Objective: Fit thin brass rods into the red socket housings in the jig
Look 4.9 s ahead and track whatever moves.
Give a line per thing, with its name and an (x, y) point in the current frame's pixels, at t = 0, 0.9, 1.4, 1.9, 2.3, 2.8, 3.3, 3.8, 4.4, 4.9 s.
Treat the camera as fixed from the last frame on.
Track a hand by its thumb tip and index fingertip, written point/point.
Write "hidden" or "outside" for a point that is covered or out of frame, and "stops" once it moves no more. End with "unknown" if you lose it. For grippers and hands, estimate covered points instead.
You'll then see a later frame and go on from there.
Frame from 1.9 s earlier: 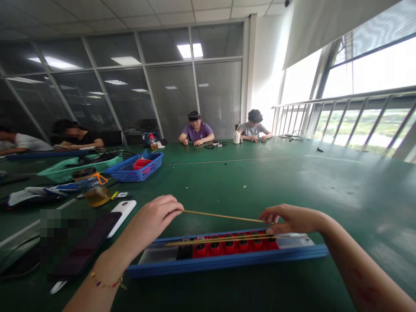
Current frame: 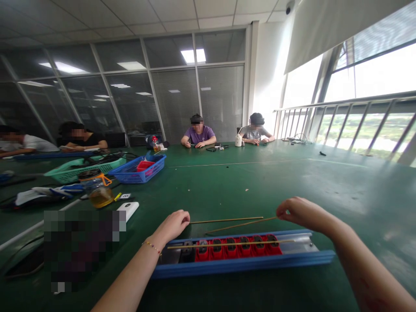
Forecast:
thin brass rod: (242, 225) (226, 222) (227, 222) (228, 220) (227, 223) (229, 222) (230, 222) (229, 222) (228, 222) (223, 223)
thin brass rod: (224, 245) (224, 245) (223, 245) (229, 222) (230, 228) (233, 223) (231, 223) (234, 223) (229, 223) (223, 224)
left hand: (190, 220)/(189, 224) (190, 224)/(190, 225) (191, 224)/(190, 225) (191, 223)/(190, 225) (196, 221)/(190, 225) (195, 226)/(190, 227) (196, 226)/(190, 227) (196, 226)/(190, 227) (195, 226)/(190, 227) (184, 227)/(191, 226)
right hand: (282, 215)/(280, 219) (258, 221)/(253, 222) (259, 239)/(258, 246) (272, 218)/(273, 224) (259, 220)/(257, 224) (270, 215)/(263, 215) unknown

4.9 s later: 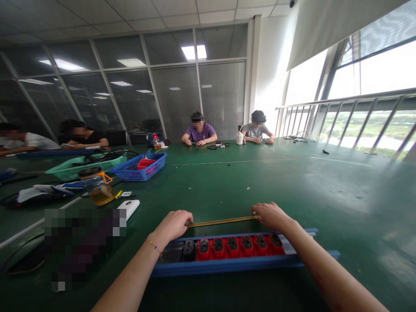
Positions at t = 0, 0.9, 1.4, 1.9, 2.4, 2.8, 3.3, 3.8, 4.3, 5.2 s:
thin brass rod: (225, 220) (231, 227) (229, 236) (228, 238) (225, 238) (227, 231) (227, 218) stops
thin brass rod: (225, 222) (230, 228) (229, 237) (228, 240) (225, 241) (219, 241) (219, 241) (220, 243) (233, 214) (229, 219)
thin brass rod: (225, 223) (231, 230) (229, 239) (228, 244) (225, 244) (222, 245) stops
left hand: (185, 226)/(192, 225) (191, 227)/(194, 224) (192, 238)/(190, 235) (190, 241)/(191, 242) (179, 242)/(181, 247) (178, 227)/(178, 232) (192, 215)/(191, 218) (192, 222)/(191, 225) stops
right hand: (261, 218)/(254, 215) (271, 229)/(266, 226) (269, 230)/(275, 233) (271, 230)/(270, 232) (273, 231)/(270, 232) (271, 221)/(265, 218) (260, 234)/(255, 240) (260, 232)/(257, 240) (276, 210)/(275, 215) (258, 215)/(250, 217)

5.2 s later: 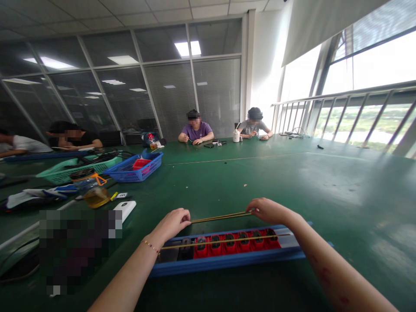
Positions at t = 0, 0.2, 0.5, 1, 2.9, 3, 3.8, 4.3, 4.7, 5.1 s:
thin brass rod: (224, 216) (226, 215) (228, 214) (226, 215) (225, 216) (225, 216) (220, 211) (224, 232) stops
thin brass rod: (226, 217) (228, 216) (229, 216) (229, 216) (226, 218) (226, 218) (220, 211) (224, 234) (225, 236) (223, 238)
thin brass rod: (220, 242) (220, 242) (222, 242) (239, 229) (227, 219) (226, 219) (220, 212) (224, 236) (225, 239) (223, 241)
left hand: (191, 222)/(189, 224) (190, 221)/(192, 220) (190, 221)/(192, 221) (189, 220)/(192, 221) (185, 222)/(188, 225) (184, 223)/(187, 225) (183, 213)/(185, 221) (185, 235)/(183, 235) (185, 244)/(183, 239) (184, 246)/(183, 240)
right hand: (254, 212)/(247, 214) (276, 233)/(266, 226) (286, 241)/(276, 234) (295, 213)/(294, 216) (263, 220)/(260, 214) (263, 220)/(259, 213) (256, 214)/(259, 219) (269, 231)/(271, 230) (270, 238)/(270, 231) (272, 239)/(273, 231)

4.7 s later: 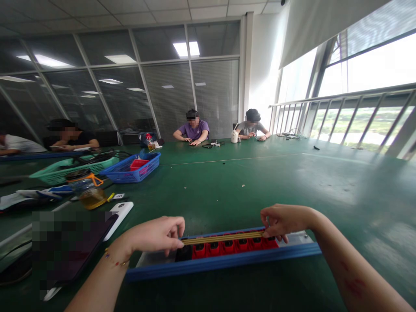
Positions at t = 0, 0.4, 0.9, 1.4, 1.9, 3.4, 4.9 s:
thin brass rod: (222, 235) (221, 235) (219, 236) (220, 220) (209, 212) (221, 218) (224, 219)
thin brass rod: (222, 237) (221, 238) (218, 239) (218, 239) (217, 239) (234, 213) (225, 220)
left hand: (182, 245)/(181, 240) (181, 247)/(180, 241) (182, 240)/(183, 239) (179, 212)/(180, 214) (172, 205)/(173, 206) (186, 221)/(186, 224) (187, 223)/(186, 225)
right hand: (267, 238)/(267, 230) (269, 238)/(270, 231) (267, 236)/(270, 231) (268, 235)/(269, 227) (276, 230)/(271, 224) (272, 199)/(276, 207) (269, 228)/(271, 228)

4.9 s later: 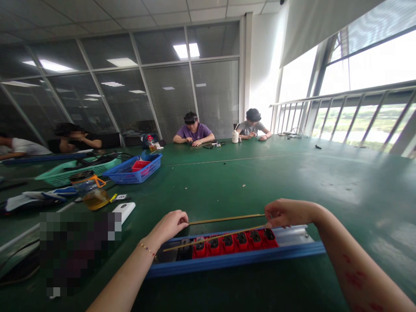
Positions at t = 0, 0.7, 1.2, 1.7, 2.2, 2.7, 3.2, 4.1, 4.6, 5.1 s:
thin brass rod: (224, 219) (225, 219) (224, 219) (224, 218) (223, 218) (220, 220) (221, 206) (224, 233) stops
thin brass rod: (226, 220) (226, 219) (225, 219) (225, 219) (223, 219) (220, 221) (221, 206) (225, 235) stops
thin brass rod: (218, 237) (228, 220) (227, 220) (226, 220) (224, 220) (220, 222) (221, 207) (225, 237) (225, 238) (224, 240)
left hand: (188, 223)/(187, 225) (192, 223)/(187, 226) (189, 225)/(186, 226) (189, 225)/(186, 226) (189, 225)/(186, 226) (184, 224)/(188, 225) (185, 213)/(188, 213) (184, 235)/(184, 235) (184, 238)/(183, 240) (184, 239)/(184, 238)
right hand: (268, 228)/(271, 228) (264, 214)/(266, 218) (268, 214)/(262, 211) unknown

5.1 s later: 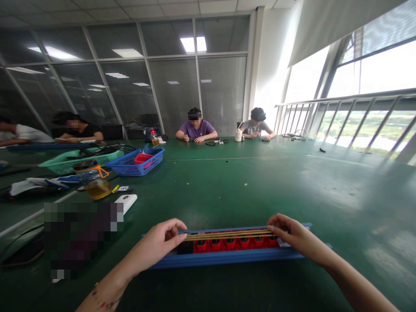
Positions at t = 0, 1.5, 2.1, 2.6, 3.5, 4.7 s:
thin brass rod: (226, 231) (224, 198) (225, 215) stops
thin brass rod: (226, 235) (221, 234) (220, 235) (229, 226) (230, 214) (228, 217)
left hand: (187, 233)/(187, 232) (181, 198)/(182, 199) (187, 216)/(187, 218) (187, 217)/(188, 220) stops
right hand: (271, 227)/(269, 229) (270, 219)/(263, 219) (271, 228)/(265, 233) (280, 211)/(278, 216) (273, 209)/(270, 212) (276, 233)/(278, 230)

